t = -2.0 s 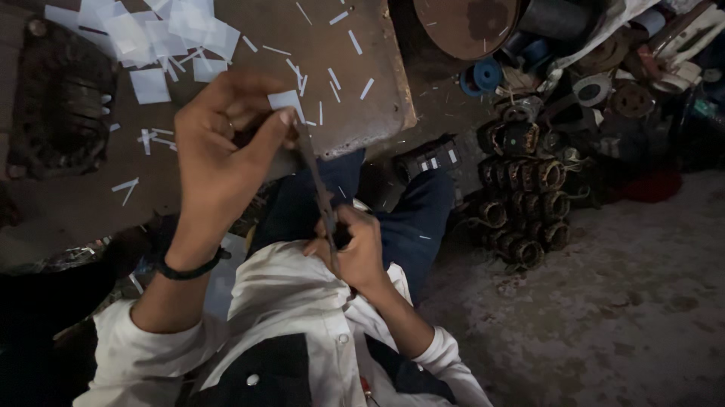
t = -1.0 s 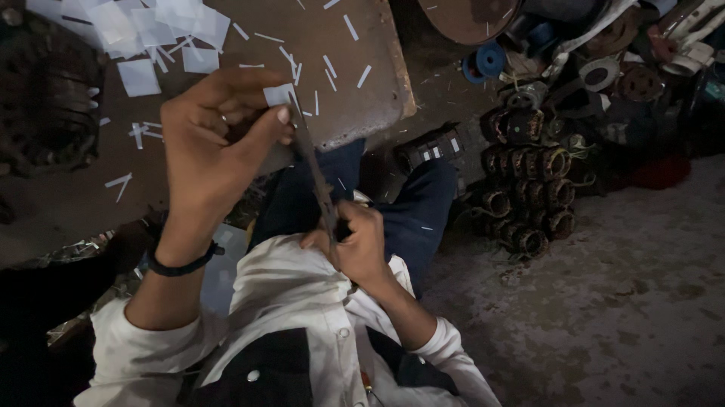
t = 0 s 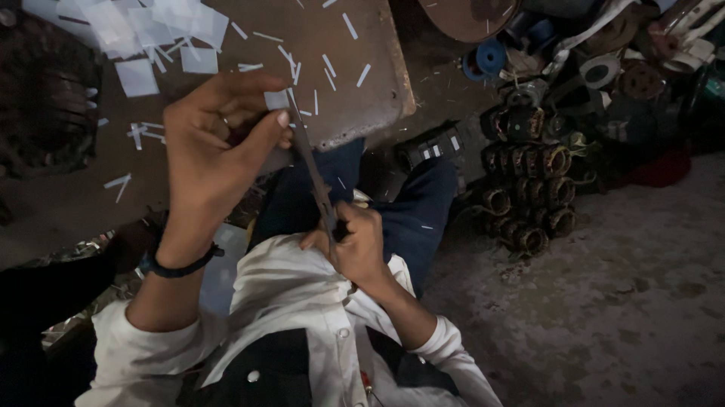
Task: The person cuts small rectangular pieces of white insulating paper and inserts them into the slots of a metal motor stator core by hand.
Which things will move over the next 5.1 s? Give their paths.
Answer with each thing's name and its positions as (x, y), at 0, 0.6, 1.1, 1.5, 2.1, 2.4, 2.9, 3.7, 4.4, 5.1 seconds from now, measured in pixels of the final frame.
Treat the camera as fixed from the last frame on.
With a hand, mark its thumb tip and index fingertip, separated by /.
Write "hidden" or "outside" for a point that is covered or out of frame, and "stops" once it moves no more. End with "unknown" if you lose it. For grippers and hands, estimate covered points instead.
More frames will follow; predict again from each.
large metal scissors: (323, 200) (323, 194) (356, 100) (342, 38) stops
dark metal stator core: (48, 97) (48, 97) (48, 97) (48, 97) (48, 97) (48, 97) (48, 97) (5, 101) (86, 142) (147, 152)
small white paper piece: (276, 99) (270, 98) (270, 107) (292, 117) (319, 146) (308, 170) (294, 173) (291, 161) (288, 168) (202, 166)
left hand: (286, 114)/(283, 84) (281, 114)/(275, 85) (257, 116)/(239, 78) (277, 122)/(274, 112) (304, 157)/(301, 141) (301, 173)/(307, 165) (281, 177)/(285, 174) outside (127, 154)/(22, 119) (140, 167)/(119, 165)
right hand: (301, 234)/(330, 235) (309, 226)/(342, 237) (348, 154)/(372, 126) (315, 122)/(329, 88) (332, 139)/(339, 133) (322, 158)/(324, 156) (303, 175)/(288, 153) (301, 165)/(306, 150) (299, 172)/(302, 158) (215, 170)/(211, 155)

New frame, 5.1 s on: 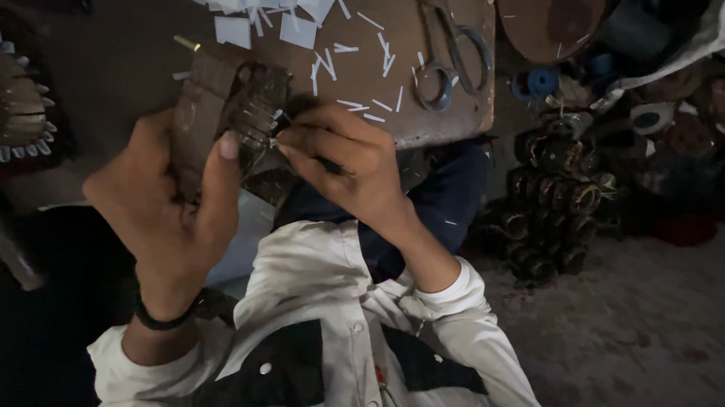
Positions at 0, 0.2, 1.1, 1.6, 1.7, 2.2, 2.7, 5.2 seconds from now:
dark metal stator core: (229, 119) (223, 123) (233, 120) (238, 126) (240, 124) (249, 118) (238, 121) (256, 116)
pile of white paper squares: (266, 6) hidden hidden hidden hidden hidden hidden (329, 6)
left hand: (226, 136)/(202, 128) (225, 144)/(192, 131) (238, 144)/(202, 116) (244, 152)/(212, 127) (243, 153)/(211, 135) (220, 167)/(213, 131) (229, 188)/(207, 107) (230, 155)/(233, 124)
right hand: (284, 148)/(286, 133) (285, 141)/(287, 124) (288, 143)/(302, 127) (288, 146)/(294, 126) (290, 149)/(299, 124) (281, 133)/(317, 48) (272, 136)/(275, 52) outside/(390, 3)

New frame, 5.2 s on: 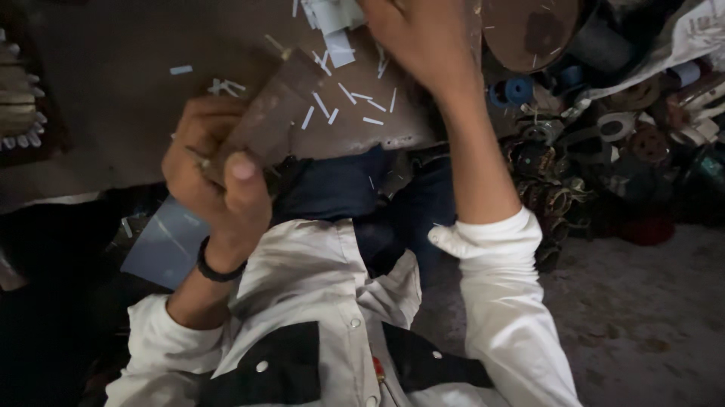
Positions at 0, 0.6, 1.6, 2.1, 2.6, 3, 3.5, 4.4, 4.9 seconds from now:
dark metal stator core: (270, 119) (268, 98) (268, 98) (268, 98) (292, 52) (310, 42) (313, 37) (272, 87) (263, 92)
small white paper piece: hidden (328, 108) (337, 202) (341, 166) (322, 98) (333, 77) (336, 83) hidden hidden
pile of white paper squares: (336, 14) (360, 16) stops
left hand: (252, 157)/(245, 126) (190, 198)/(138, 154) (326, 207)/(333, 203) (236, 179)/(220, 154) (273, 63)/(260, 22) (323, 74)/(293, 31) (327, 53)/(286, 66) (233, 163)/(242, 54) (217, 164)/(241, 102)
right hand: outside/(394, 14) (329, 157)/(337, 121) (357, 200)/(346, 192) (355, 169)/(356, 160) (336, 108)/(343, 94) (347, 87)/(354, 71) (345, 95)/(357, 72) (349, 65)/(348, 21) (347, 124)/(352, 86)

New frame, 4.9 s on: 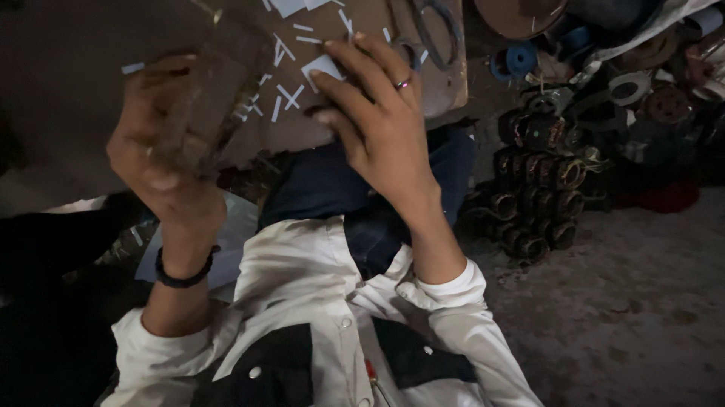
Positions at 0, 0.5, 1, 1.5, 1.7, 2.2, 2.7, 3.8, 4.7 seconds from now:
dark metal stator core: (215, 96) (183, 73) (207, 96) (212, 105) (212, 105) (212, 105) (219, 85) (179, 102) (184, 97)
small white paper piece: (322, 71) (325, 136) (355, 131) (328, 177) (327, 187) (322, 193) (296, 156) (218, 128) hidden
left hand: (163, 176)/(198, 108) (112, 116)/(101, 68) (143, 173)/(171, 108) (295, 225)/(273, 203) (319, 197)/(312, 184) (308, 195)/(309, 189) (249, 87)/(243, 63) (160, 120)/(158, 101) (174, 117)/(167, 92)
right hand: (320, 120)/(318, 80) (327, 145)/(331, 134) (364, 127)/(363, 113) (343, 164)/(349, 163) (344, 171)/(349, 175) (342, 187)/(327, 176) (309, 156)/(315, 145) (228, 136)/(231, 112) (324, 38)/(333, 18)

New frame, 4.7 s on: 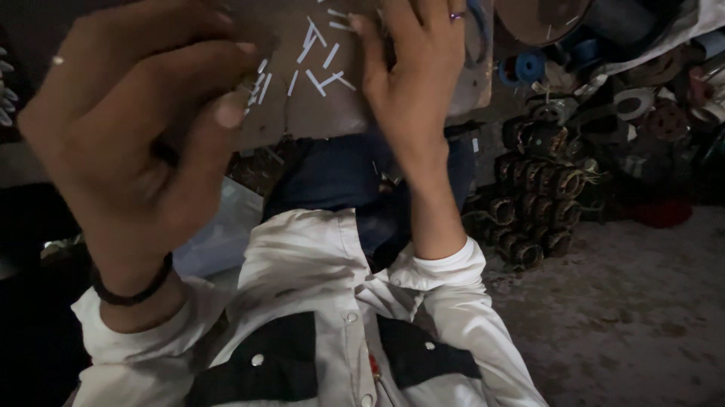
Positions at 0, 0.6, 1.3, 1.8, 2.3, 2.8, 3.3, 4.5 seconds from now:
dark metal stator core: (215, 68) (239, 48) (238, 44) (230, 75) (230, 75) (230, 75) (231, 52) (252, 52)
small white paper piece: hidden outside (373, 8) (366, 142) (353, 179) (338, 183) (333, 148) (279, 101)
left hand: (209, 87)/(203, 59) (269, 60)/(264, 25) (265, 62)/(257, 22) (347, 203)/(334, 165) (343, 192)/(340, 174) (330, 189)/(332, 188) (198, 127)/(207, 108) (216, 70)/(227, 107)
right hand: (357, 19)/outside (375, 33)/outside (349, 9)/outside (373, 138)/(381, 97) (375, 173)/(378, 173) (364, 177)/(349, 168) (343, 154)/(347, 139) (282, 116)/(288, 89)

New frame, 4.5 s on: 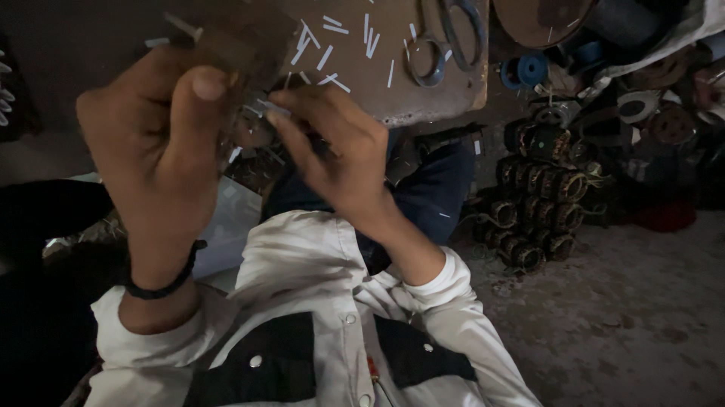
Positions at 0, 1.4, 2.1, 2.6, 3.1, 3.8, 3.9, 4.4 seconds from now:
dark metal stator core: (244, 62) (245, 57) (243, 70) (243, 70) (243, 70) (229, 67) (220, 80) (205, 101)
small white paper piece: hidden (351, 81) (351, 108) (344, 162) (348, 183) (282, 130) (264, 133) (243, 134)
left hand: (207, 81)/(220, 114) (263, 36)/(242, 83) (318, 182)/(311, 164) (332, 170)/(329, 156) (341, 186)/(344, 181) (249, 57)/(262, 53) (230, 81)/(249, 70) (194, 176)/(141, 53)
right hand: (275, 123)/(281, 97) (341, 137)/(358, 97) (360, 108)/(363, 94) (369, 156)/(369, 158) (371, 176)/(360, 167) (297, 139)/(302, 125) (277, 142)/(282, 127) (256, 151)/(264, 126)

